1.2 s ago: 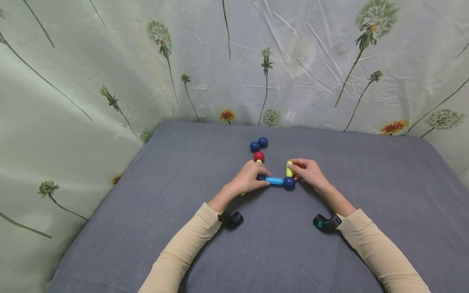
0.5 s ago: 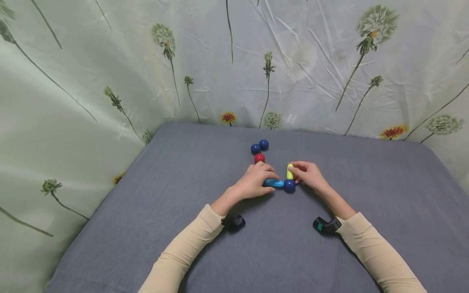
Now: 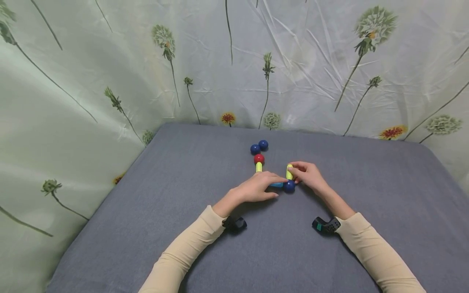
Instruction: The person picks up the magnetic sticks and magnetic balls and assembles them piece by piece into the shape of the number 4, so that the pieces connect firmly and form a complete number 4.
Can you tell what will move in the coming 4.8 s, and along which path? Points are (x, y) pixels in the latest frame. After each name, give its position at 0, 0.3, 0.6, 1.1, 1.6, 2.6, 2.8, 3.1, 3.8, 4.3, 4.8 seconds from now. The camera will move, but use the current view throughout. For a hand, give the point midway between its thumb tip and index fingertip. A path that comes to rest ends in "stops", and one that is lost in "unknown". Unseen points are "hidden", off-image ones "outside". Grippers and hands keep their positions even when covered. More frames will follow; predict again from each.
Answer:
right hand: (288, 167) (288, 167) (288, 167) (290, 166) (292, 165) (285, 152) (281, 150) (275, 148) (264, 143) (262, 145) (265, 148)

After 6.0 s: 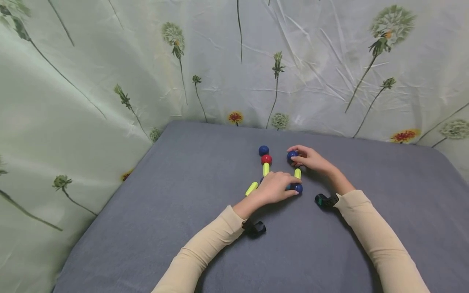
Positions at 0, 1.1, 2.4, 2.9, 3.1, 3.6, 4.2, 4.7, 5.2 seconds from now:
blue magnetic ball: (292, 158) (301, 161) stops
left hand: (299, 189) (299, 189) (299, 190) (299, 189) (298, 186) (277, 167) (273, 168) stops
right hand: (288, 155) (300, 156) (299, 161) stops

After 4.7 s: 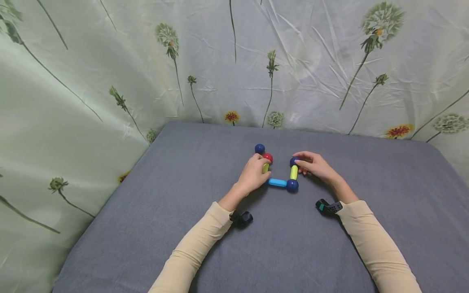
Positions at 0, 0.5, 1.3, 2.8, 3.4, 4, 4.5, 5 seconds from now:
yellow magnetic stick: (248, 188) (248, 188) (248, 188) (250, 191) (255, 194) (269, 197) (280, 200) (289, 199)
left hand: (269, 168) (267, 167) (263, 163) (250, 193) (255, 196) (269, 199) (281, 202) (289, 202)

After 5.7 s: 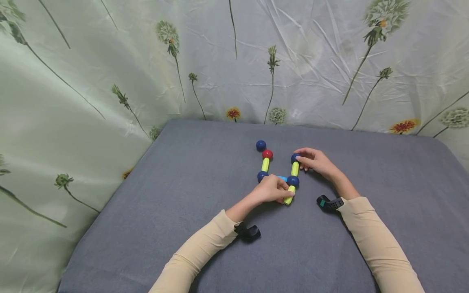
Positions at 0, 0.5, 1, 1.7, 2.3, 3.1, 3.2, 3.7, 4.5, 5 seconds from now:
left hand: (290, 197) (290, 196) (290, 195) (289, 195) (288, 194) (277, 177) (274, 171) (263, 150) (259, 142) (263, 143)
right hand: (294, 156) (294, 155) (292, 158) (292, 164) stops

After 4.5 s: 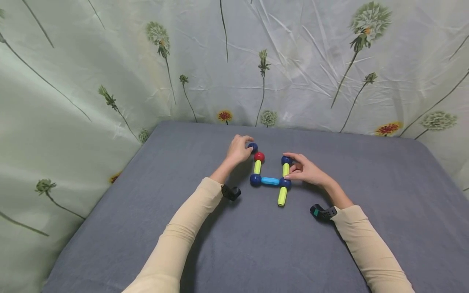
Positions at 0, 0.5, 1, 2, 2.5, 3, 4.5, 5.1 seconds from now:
blue magnetic ball: (253, 148) (253, 147) (250, 150) (243, 161) (243, 174) (257, 197) (283, 211) (284, 210)
left hand: (251, 144) (255, 145) (252, 149) (244, 159) (244, 175) (258, 198) (281, 211) (283, 210)

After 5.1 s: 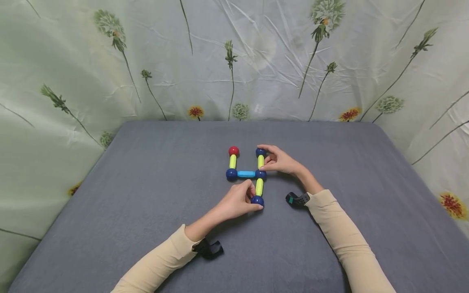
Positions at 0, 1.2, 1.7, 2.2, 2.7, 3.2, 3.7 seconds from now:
left hand: (256, 202) (258, 204) (258, 203) (257, 203) (257, 205) (253, 208) (244, 198)

